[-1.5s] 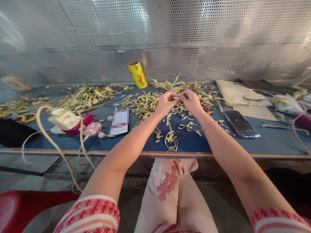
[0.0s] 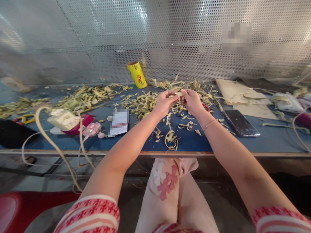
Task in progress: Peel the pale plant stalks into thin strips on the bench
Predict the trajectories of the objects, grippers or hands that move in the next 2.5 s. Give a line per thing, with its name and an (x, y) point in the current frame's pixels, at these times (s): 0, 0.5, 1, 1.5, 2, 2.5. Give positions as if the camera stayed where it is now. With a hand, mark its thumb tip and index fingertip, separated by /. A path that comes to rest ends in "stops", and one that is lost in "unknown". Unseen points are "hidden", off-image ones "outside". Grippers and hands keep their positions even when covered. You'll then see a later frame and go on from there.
left hand: (180, 95)/(176, 94) (179, 96)/(176, 94) (175, 89)/(173, 96) (174, 87)/(172, 95) (177, 88)/(174, 94) (166, 92)/(167, 95)

